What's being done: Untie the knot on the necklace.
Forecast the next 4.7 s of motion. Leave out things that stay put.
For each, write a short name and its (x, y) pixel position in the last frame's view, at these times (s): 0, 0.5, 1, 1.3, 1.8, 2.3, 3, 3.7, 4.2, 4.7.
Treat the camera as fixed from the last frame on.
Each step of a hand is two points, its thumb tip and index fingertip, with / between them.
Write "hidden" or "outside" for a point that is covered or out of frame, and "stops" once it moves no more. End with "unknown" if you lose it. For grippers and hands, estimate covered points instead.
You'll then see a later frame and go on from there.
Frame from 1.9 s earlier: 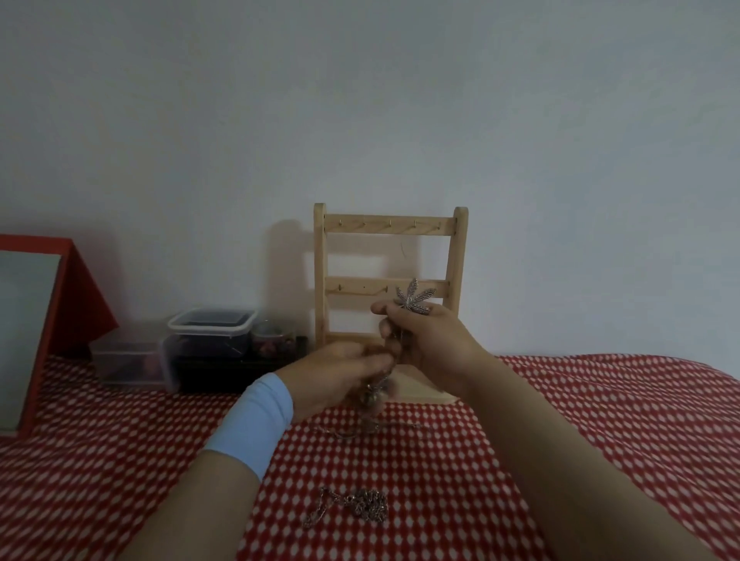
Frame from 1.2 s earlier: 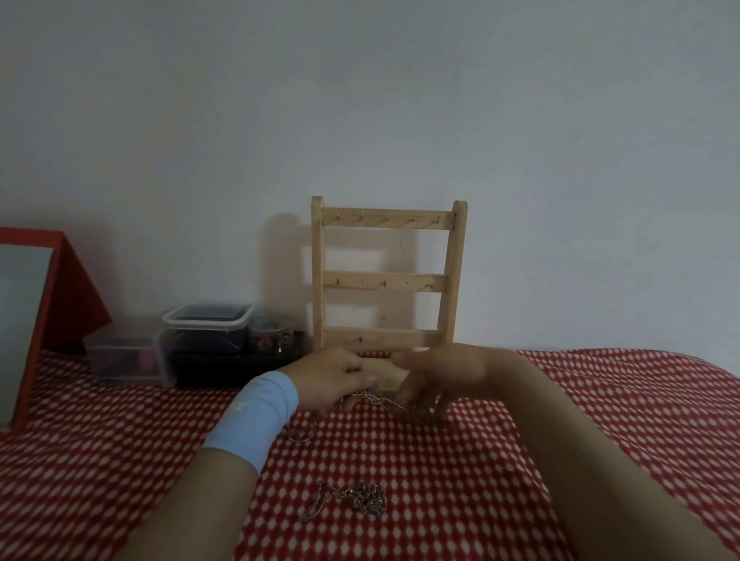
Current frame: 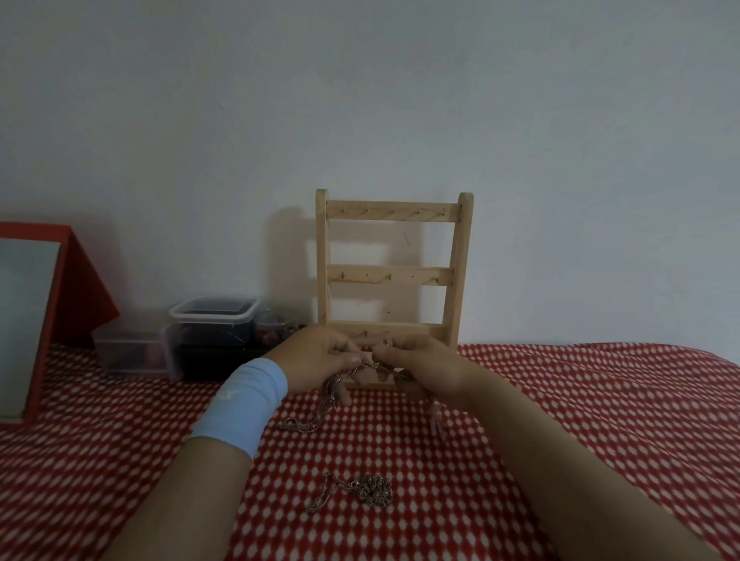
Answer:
silver chain necklace with leaf pendant: (368, 370) (359, 373) (371, 393) (383, 392) (383, 403) (369, 382) (398, 418) (391, 416) stops
left hand: (364, 355)/(369, 368) (374, 350)/(370, 367) (365, 351)/(370, 371) (370, 353)/(369, 378) (374, 354)/(372, 371) (369, 368)/(374, 383) (372, 366)/(367, 384) (349, 360)/(354, 375) (360, 336)/(358, 346) (351, 331)/(359, 338)
right hand: (378, 349)/(378, 370) (369, 363)/(367, 373) (366, 373)/(364, 377) (372, 357)/(370, 373) (368, 374)/(360, 373) (382, 347)/(378, 355) (369, 368)/(370, 376) (379, 363)/(371, 366) (366, 350)/(365, 357) (385, 331)/(382, 319)

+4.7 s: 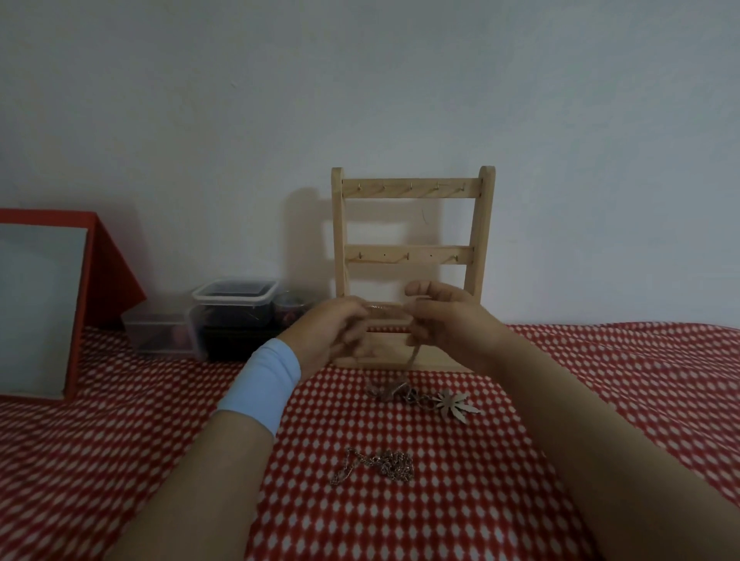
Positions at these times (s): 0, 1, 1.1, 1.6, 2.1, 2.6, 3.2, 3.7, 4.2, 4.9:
silver chain necklace with leaf pendant: (410, 393) (402, 394) (403, 394) (383, 397) (413, 386) (405, 383) (391, 366) (378, 391) (370, 400) (368, 416)
left hand: (369, 311)/(378, 318) (249, 368)/(234, 369) (274, 354)/(261, 350) (357, 405)/(356, 401) (400, 359)/(404, 354) (388, 353)/(386, 359) (365, 332)/(369, 348) (350, 360)/(339, 379) (352, 349)/(347, 370) (381, 405)/(353, 393)
right hand: (404, 310)/(401, 298) (379, 357)/(374, 332) (386, 365)/(381, 359) (389, 385)/(392, 393) (388, 311)/(389, 339) (386, 315)/(393, 336) (395, 306)/(402, 329) (400, 345)/(381, 333) (371, 384)/(359, 382) (368, 398)/(355, 389)

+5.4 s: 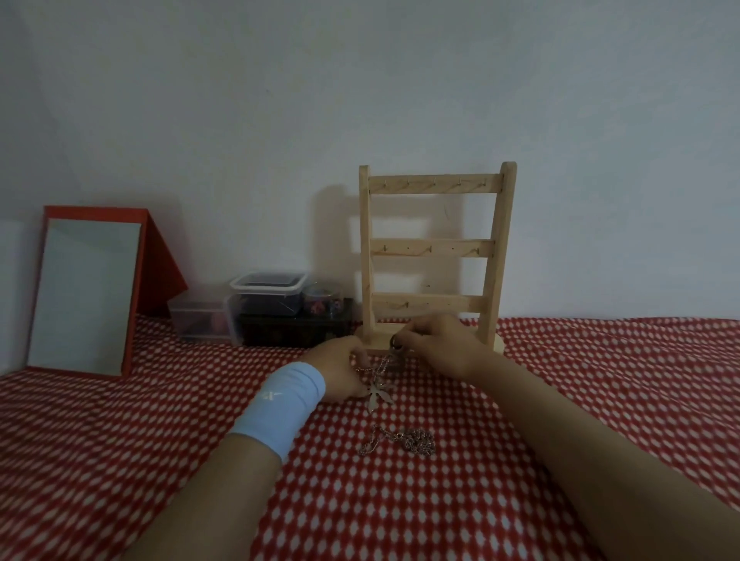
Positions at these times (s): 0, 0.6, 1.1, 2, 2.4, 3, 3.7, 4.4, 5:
silver chain necklace with leaf pendant: (379, 382) (382, 382) (395, 351) (353, 384) (361, 393) (372, 388) stops
left hand: (375, 388)/(369, 369) (393, 360)/(389, 362) (381, 329)/(384, 350) (370, 344)/(370, 360) (385, 348)/(381, 349) (382, 348)/(382, 346) (388, 354)/(385, 339) (384, 343)/(390, 352) (371, 326)/(369, 349)
right hand: (399, 331)/(396, 347) (396, 313)/(391, 328) (404, 314)/(393, 333) (377, 355)/(373, 356) (390, 351)/(387, 346) (387, 341)/(385, 348) (391, 326)/(393, 352) (384, 338)/(397, 358) (383, 361)/(379, 354)

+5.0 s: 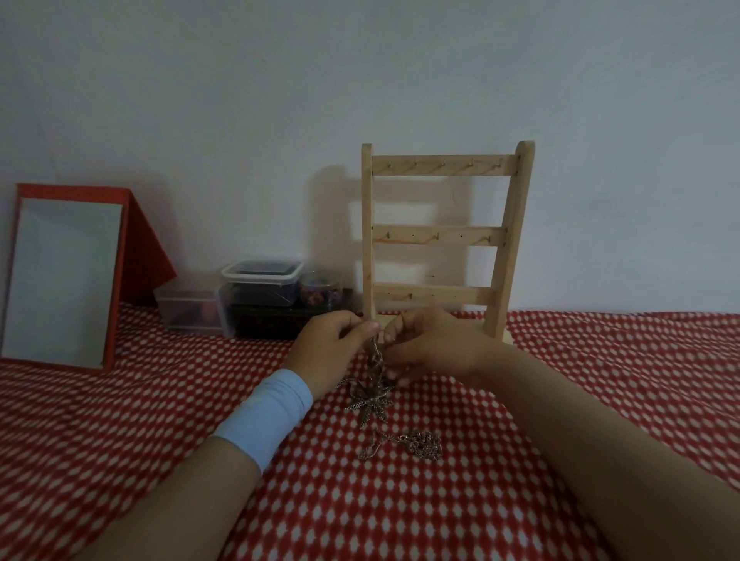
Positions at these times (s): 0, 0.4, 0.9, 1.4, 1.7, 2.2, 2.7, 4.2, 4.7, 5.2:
silver chain necklace with leaf pendant: (373, 391) (380, 388) (374, 388) (372, 386) (365, 385) (371, 387) (375, 387) (379, 383) (384, 374) (383, 360)
left hand: (373, 319)/(370, 344) (367, 311)/(385, 335) (363, 309)/(377, 319) (381, 329)/(387, 329) (372, 312)/(378, 330) (378, 332)/(378, 334) (370, 317)/(380, 323) (371, 323)/(376, 330) (371, 319)/(376, 339) (358, 328)/(356, 334)
right hand: (385, 357)/(381, 349) (389, 339)/(375, 345) (391, 347)/(383, 348) (393, 317)/(379, 318) (386, 314)/(377, 320) (391, 328)/(378, 326) (392, 325)/(389, 324) (387, 315)/(380, 330) (389, 315)/(382, 335) (390, 319)/(392, 323)

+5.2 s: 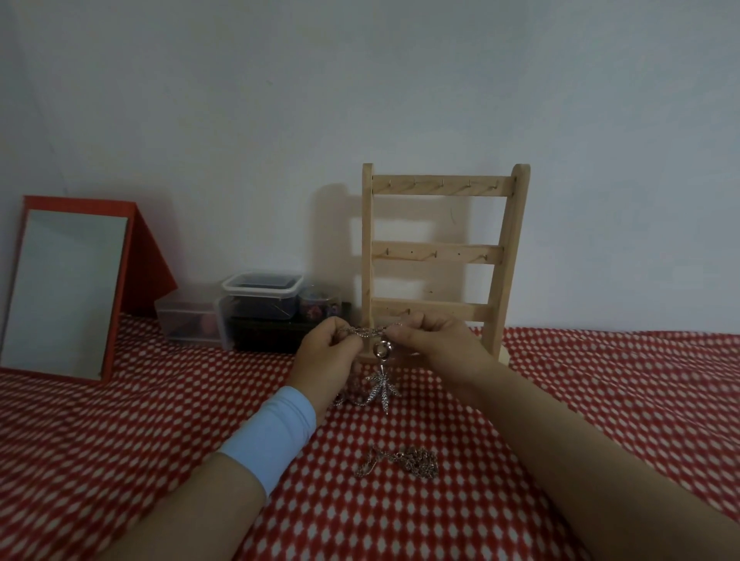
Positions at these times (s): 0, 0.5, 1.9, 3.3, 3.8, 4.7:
silver chain necklace with leaf pendant: (380, 376) (370, 372) (369, 351) (373, 383) (384, 376) (393, 362)
left hand: (356, 343)/(354, 349) (345, 327)/(348, 326) (336, 309)/(352, 321) (376, 351)/(378, 352) (381, 355)/(389, 349) (364, 335)/(368, 344)
right hand: (388, 336)/(390, 339) (377, 358)/(374, 363) (393, 350)/(376, 335) (380, 346)/(381, 361) (391, 351)/(389, 369) (398, 335)/(394, 358)

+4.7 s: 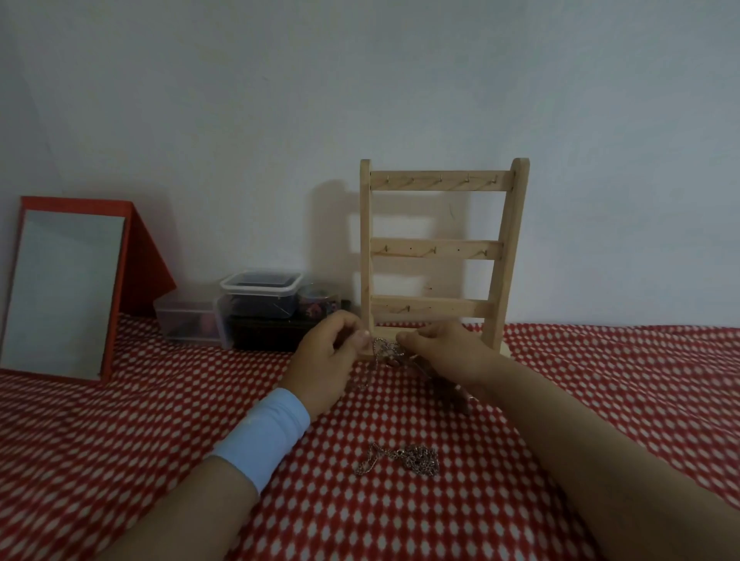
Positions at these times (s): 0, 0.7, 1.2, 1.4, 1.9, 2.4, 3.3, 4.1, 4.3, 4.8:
silver chain necklace with leaf pendant: (393, 359) (393, 374) (404, 369) (384, 364) (381, 373) (380, 379) (364, 360) (369, 361) (373, 350) (373, 358)
left hand: (363, 332)/(367, 341) (383, 347)/(388, 353) (366, 310)/(381, 318) (375, 342)/(365, 350) (365, 333)/(362, 345) (352, 343)/(378, 357) (350, 317)/(365, 330) (348, 313)/(360, 324) (376, 339)/(367, 326) (361, 347)/(372, 324)
right hand: (397, 332)/(394, 355) (392, 318)/(379, 351) (390, 340)/(387, 355) (398, 352)/(403, 356) (396, 360)/(395, 343) (404, 365)/(395, 345) (398, 371)/(388, 364) (381, 358)/(369, 341) (378, 349)/(372, 327) (396, 343)/(382, 339)

